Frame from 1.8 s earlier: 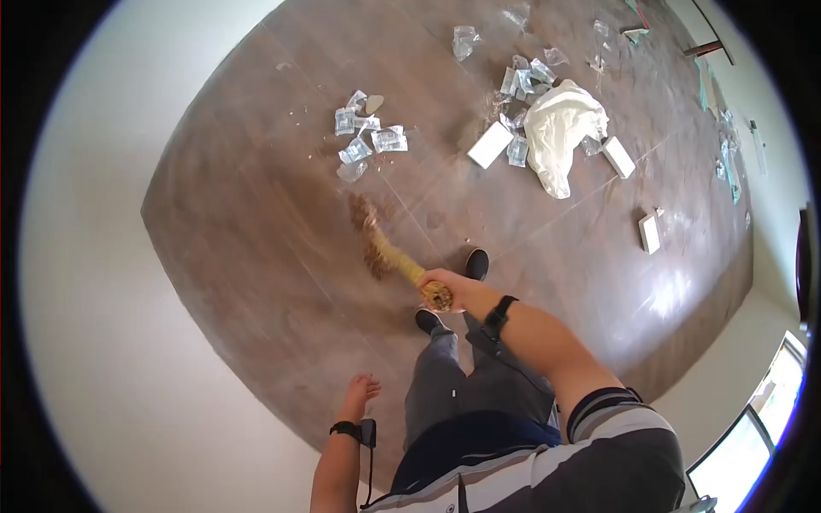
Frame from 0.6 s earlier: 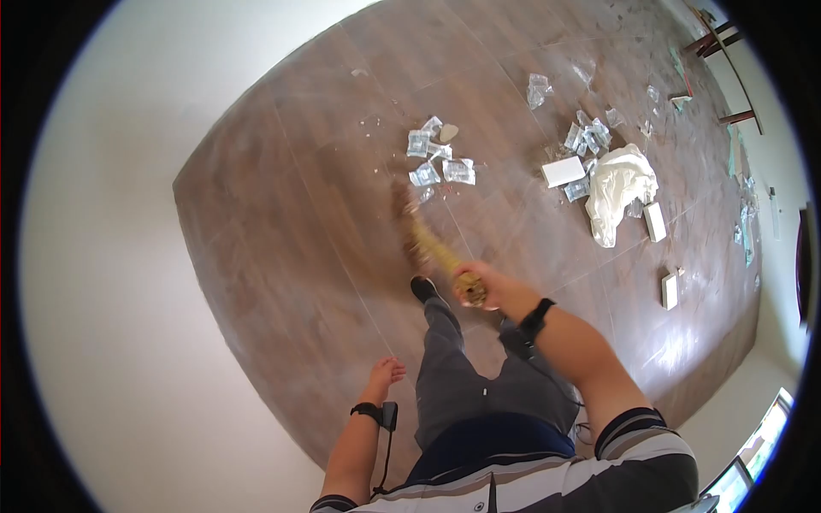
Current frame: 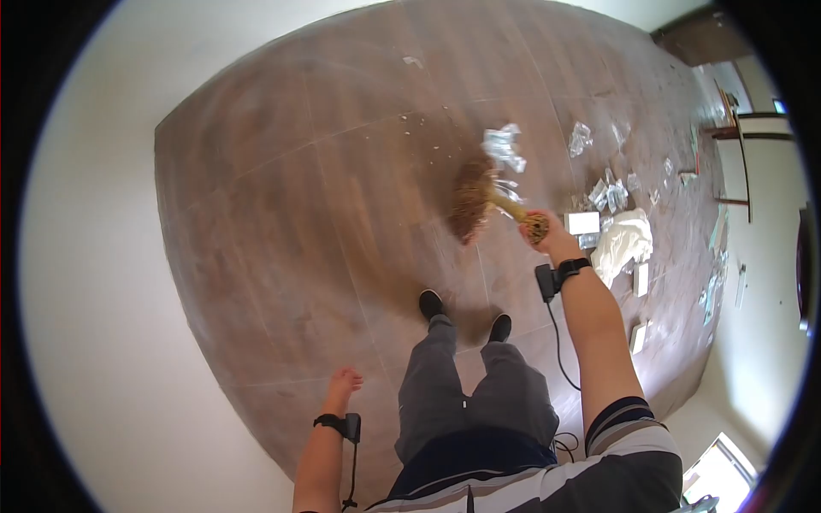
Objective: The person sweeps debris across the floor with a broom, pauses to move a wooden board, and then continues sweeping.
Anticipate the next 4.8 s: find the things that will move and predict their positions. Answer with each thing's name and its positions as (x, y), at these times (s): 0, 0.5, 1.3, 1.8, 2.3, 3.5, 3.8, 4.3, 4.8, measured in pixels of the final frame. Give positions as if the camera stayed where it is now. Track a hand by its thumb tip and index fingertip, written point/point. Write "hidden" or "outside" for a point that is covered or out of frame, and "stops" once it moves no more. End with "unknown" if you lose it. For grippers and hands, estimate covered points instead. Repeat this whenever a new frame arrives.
straw broom: (491, 201) (476, 172) (488, 92) (432, 28) (349, 11) outside outside (597, 10) (539, 84)
pile of clear plastic wrappers: (504, 154) (573, 124) stops
left hand: (351, 369)/(354, 367) (355, 360)/(359, 358) (372, 219)/(376, 225) (381, 56)/(392, 62) (357, 5)/(366, 15) outside outside (576, 0)/(576, 12) outside
right hand: (530, 210)/(528, 217) (486, 203)/(485, 211) (526, 104)/(523, 111) (423, 44)/(421, 51) (369, 17)/(364, 19) outside outside (592, 17)/(586, 18) (530, 80)/(526, 77)

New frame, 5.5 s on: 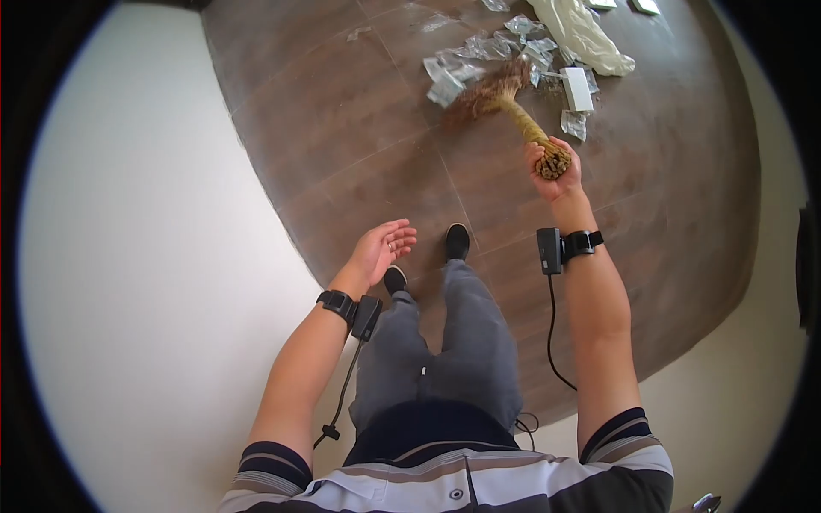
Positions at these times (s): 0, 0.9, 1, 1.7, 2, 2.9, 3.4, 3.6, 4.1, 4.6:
straw broom: (512, 109) (512, 263) (562, 262) (641, 243) (654, 301) (742, 110) (714, 103) (691, 22) hidden (753, 86)
large white plastic bag: (580, 32) (580, 32) (580, 32) (580, 32) (580, 32) (580, 32) (580, 32) outside outside outside
white box: (576, 88) (576, 88) (576, 88) (576, 88) (576, 88) outside outside outside hidden outside
printed paper sheet: hidden hidden hidden hidden hidden (622, 66) (622, 66) (607, 33) outside outside
pile of clear plastic wrappers: (450, 77) (489, 54) stops
left hand: (394, 223)/(407, 224) (412, 228)/(419, 225) (466, 258)/(469, 253) (398, 194)/(417, 194) (428, 188)/(446, 189) (697, 106)/(689, 116) (653, 30)/(653, 42) (641, 16)/(641, 31) unknown
right hand: (551, 140)/(538, 141) (522, 262)/(519, 263) (571, 262)/(568, 263) (645, 304)/(634, 293) (649, 296)/(645, 298) (758, 163)/(754, 164) (703, 100)/(701, 104) (686, 27)/(682, 32) unknown

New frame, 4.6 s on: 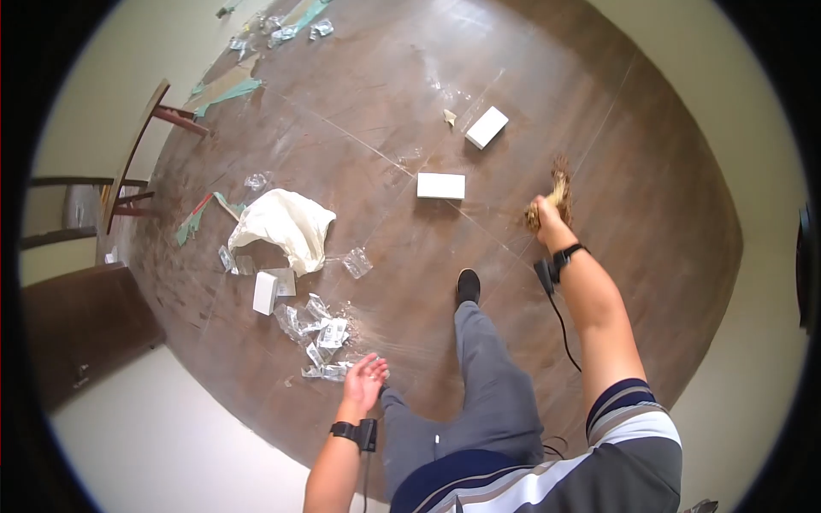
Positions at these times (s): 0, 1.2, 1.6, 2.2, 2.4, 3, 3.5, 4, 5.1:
straw broom: (555, 199) (536, 200) (382, 238) (245, 259) (314, 246) (401, 275) (402, 274) (610, 322) (532, 320)
large white plastic bag: (285, 226) (285, 226) (285, 226) (168, 252) (181, 245) (225, 217) stops
white box: (440, 186) (440, 186) (440, 186) (261, 257) (250, 252) stops
printed paper sheet: (282, 282) (282, 282) (282, 282) (203, 299) (217, 290) (273, 276) stops
left hand: (364, 358)/(375, 354) (478, 237)/(486, 245) (383, 298)/(400, 301) (295, 325)/(315, 319) (291, 321)/(310, 315) (297, 319)/(319, 316) (301, 304)/(324, 302) (374, 341)/(396, 339) (496, 393)/(495, 383)
right hand: (533, 199)/(531, 203) (514, 210)/(514, 215) (378, 265)/(381, 272) (285, 267)/(285, 280) (359, 272)/(362, 281) (388, 294)/(391, 300) (439, 345)/(440, 347) (596, 343)/(593, 346) (518, 359)/(515, 363)

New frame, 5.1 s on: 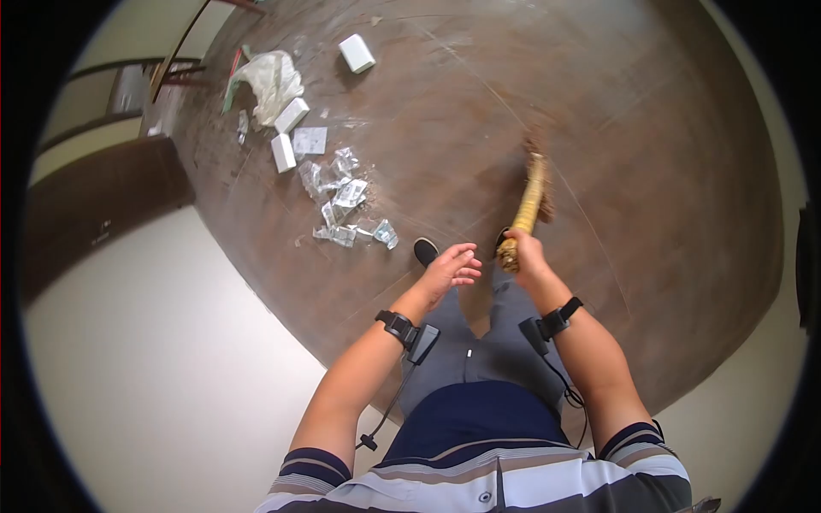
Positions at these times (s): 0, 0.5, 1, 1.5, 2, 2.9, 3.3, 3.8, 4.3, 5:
straw broom: (532, 195) (420, 206) (362, 210) (483, 329) (407, 334) (240, 269) (226, 296) (277, 304) (241, 260) (229, 306)
white box: (282, 153) (282, 153) (282, 153) (282, 153) (282, 153) (213, 264) (269, 138) stops
pile of clear plastic wrappers: (344, 201) (344, 201) (344, 201) (344, 201) (344, 201) (268, 208) (245, 223) (245, 223) (255, 204) (264, 177)
left hand: (470, 252)/(476, 247) (341, 282)/(355, 280) (311, 268)/(325, 266) (339, 334)/(351, 331) (314, 359)/(324, 357) (278, 341)/(286, 338) (268, 336)/(276, 332) (281, 308)/(290, 303) (245, 268)/(249, 261) (237, 308)/(242, 301)
right hand: (508, 231)/(505, 237) (405, 233)/(409, 237) (387, 268)/(392, 272) (467, 328)/(466, 332) (399, 342)/(398, 345) (245, 271)/(246, 271) (234, 310)/(238, 313) (281, 302)/(284, 305) (245, 262)/(249, 263) (233, 305)/(236, 310)

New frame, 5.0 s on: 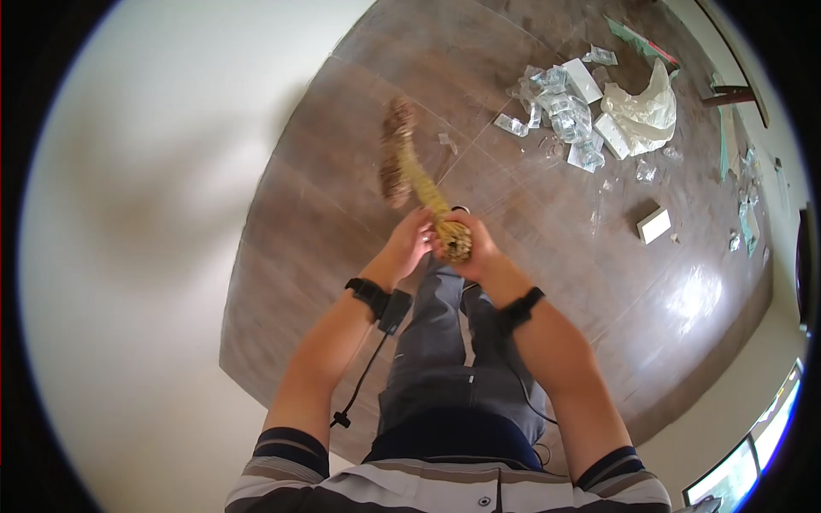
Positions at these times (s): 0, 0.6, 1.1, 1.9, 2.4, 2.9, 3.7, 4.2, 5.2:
straw broom: (417, 177) (395, 118) (526, 67) (578, 131) (642, 80) (704, 159) (713, 202) (717, 229) (701, 61)
large white plastic bag: (645, 113) (645, 113) (645, 113) (645, 113) (649, 113) (666, 104) (666, 104) (666, 104) (698, 80)
white box: (581, 81) (581, 81) (581, 81) (581, 81) (587, 68) (611, 23) stops
white box: (612, 136) (612, 136) (612, 136) (612, 136) (614, 128) (637, 90) (637, 90) (637, 90) (634, 61)
white box: (653, 226) (653, 226) (653, 226) (653, 226) (653, 226) (653, 226) (670, 183) (679, 159) (679, 159)
pile of clear plastic wrappers: (554, 105) (554, 105) (560, 84) (606, 77) (587, 65) (583, 42) (583, 42) (583, 42) (585, 30)
left hand: (427, 210)/(439, 209) (412, 142)/(417, 142) (516, 101)/(527, 110) (568, 115)/(552, 124) (608, 94)/(586, 98) (622, 84)/(614, 91) (676, 125)/(665, 133) (711, 116)/(704, 126) (649, 7)/(647, 19)
right hand: (447, 216)/(436, 226) (419, 139)/(416, 146) (524, 104)/(518, 117) (602, 148)/(603, 156) (647, 101)/(643, 111) (705, 217)/(696, 224) (707, 200)/(701, 201) (715, 247)/(710, 248) (707, 81)/(697, 70)

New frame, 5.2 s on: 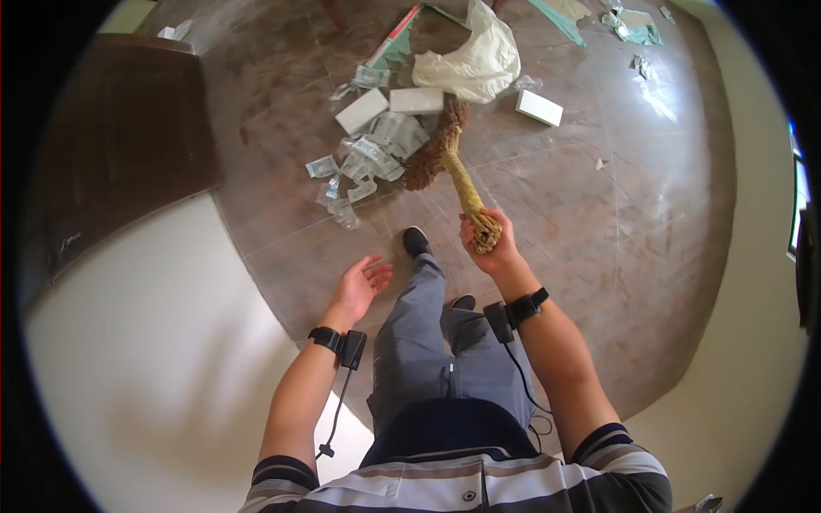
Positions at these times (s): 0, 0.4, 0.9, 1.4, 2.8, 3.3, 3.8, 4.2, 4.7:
straw broom: (455, 167) (543, 197) (611, 136) (557, 81) (676, 59) outside outside (672, 36) (717, 133)
large white plastic bag: (475, 62) (494, 62) (541, 56) (483, 8) (424, 22) stops
white box: (416, 101) (394, 87) (394, 87) (389, 63) outside hidden hidden hidden hidden
white box: (539, 108) (539, 108) (539, 108) (459, 83) hidden hidden hidden hidden hidden
left hand: (366, 258)/(382, 257) (370, 243)/(387, 241) (422, 228)/(434, 230) (542, 161)/(544, 168) unknown
right hand: (485, 209)/(465, 215) (574, 251)/(556, 256) (601, 151)/(599, 156) (563, 120)/(558, 134) (695, 71)/(694, 74) outside/(656, 0) (664, 5)/(660, 6) (700, 58)/(695, 59) (724, 149)/(719, 148)

